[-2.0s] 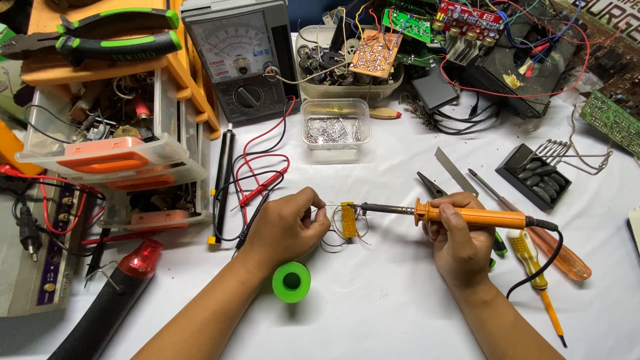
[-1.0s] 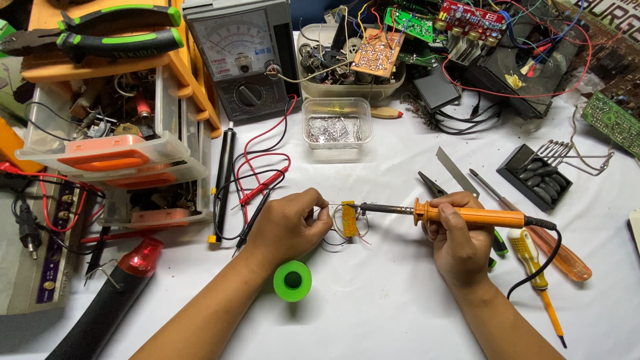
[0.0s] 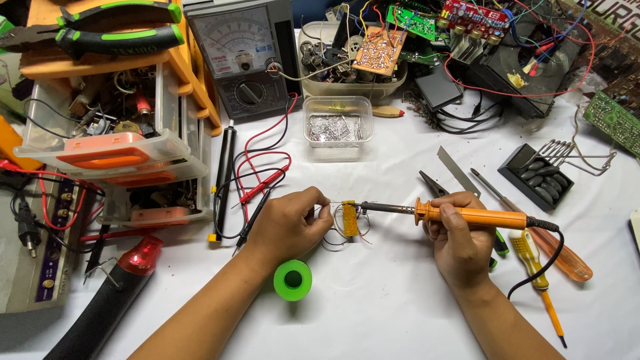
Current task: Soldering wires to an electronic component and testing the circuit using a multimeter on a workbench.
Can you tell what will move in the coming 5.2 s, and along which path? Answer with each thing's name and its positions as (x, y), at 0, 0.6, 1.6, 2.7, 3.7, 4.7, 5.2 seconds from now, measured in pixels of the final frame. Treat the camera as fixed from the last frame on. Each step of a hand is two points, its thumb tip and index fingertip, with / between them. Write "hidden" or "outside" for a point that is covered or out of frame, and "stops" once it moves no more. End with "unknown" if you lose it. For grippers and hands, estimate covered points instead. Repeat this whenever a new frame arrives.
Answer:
orange soldering iron: (461, 214) (465, 215) (465, 215) (464, 215) (463, 216) (481, 216) (475, 218)
left hand: (324, 209)/(325, 206) (322, 206)/(321, 202) (326, 210)/(328, 207) (324, 207)/(322, 203) (317, 211)/(312, 206) (329, 209)/(331, 206) (330, 209)/(331, 206)
right hand: (446, 207)/(436, 208) (450, 208)/(438, 208) (450, 207)/(438, 208) (450, 205)/(438, 207) (448, 208)/(439, 210) (464, 207)/(454, 208) (458, 209)/(448, 212)

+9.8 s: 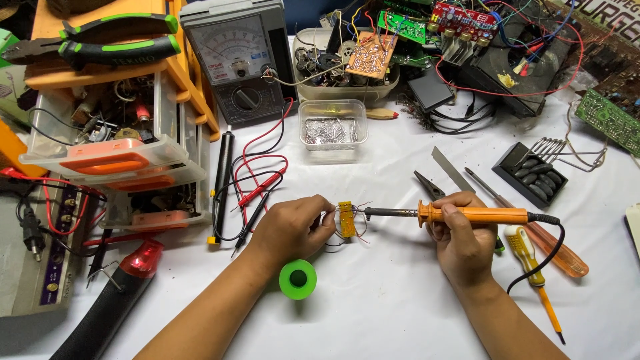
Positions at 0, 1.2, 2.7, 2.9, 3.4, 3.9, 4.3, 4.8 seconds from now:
thin solder wire: (339, 209) (333, 216) (333, 213) (333, 213) (332, 212) (328, 209) stops
left hand: (330, 213)/(328, 211) (320, 223)/(323, 216) (321, 218)/(318, 216) (321, 217)/(318, 215) (321, 218)/(319, 215) (314, 217)/(316, 211) stops
right hand: (447, 208)/(437, 209) (445, 209)/(434, 211) (435, 210)/(425, 211) stops

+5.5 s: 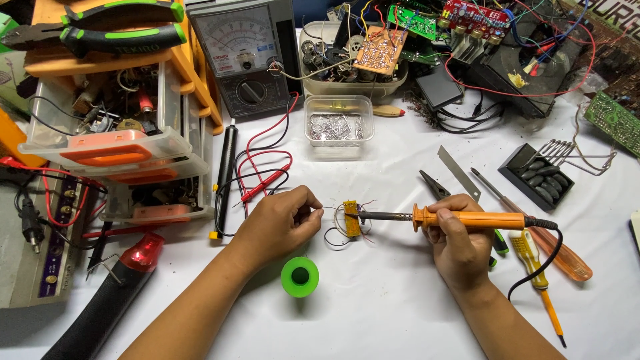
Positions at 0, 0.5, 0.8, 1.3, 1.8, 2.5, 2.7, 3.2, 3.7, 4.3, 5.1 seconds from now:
orange soldering iron: (460, 219) (471, 217) (477, 217) (493, 148) (433, 113) (486, 148) (501, 213) (475, 232) (464, 228) stops
left hand: (317, 212)/(317, 208) (319, 213)/(319, 207) (325, 215)/(323, 209) stops
right hand: (443, 212)/(432, 213) (455, 211)/(444, 212) (462, 206)/(449, 208) (479, 134)/(474, 136) (411, 107)/(411, 113) (468, 133)/(471, 141) (488, 202)/(478, 204) (461, 223)/(453, 224) (449, 219)/(440, 220) stops

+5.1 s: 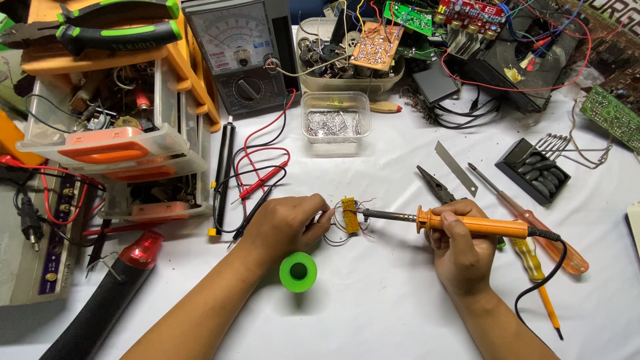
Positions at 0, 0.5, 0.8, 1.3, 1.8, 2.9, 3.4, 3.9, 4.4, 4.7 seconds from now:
orange soldering iron: (463, 223) (462, 223) (462, 222) (462, 222) (461, 222) (481, 207) (467, 93) (471, 93) (501, 96) (471, 118)
right hand: (446, 215)/(435, 216) (447, 215)/(436, 218) (447, 214)/(436, 217) (446, 213)/(435, 216) (444, 213)/(434, 215) (466, 196)/(454, 198) (453, 74)/(442, 76) (453, 80)/(447, 82) (484, 81)/(473, 82) (458, 106)/(450, 112)

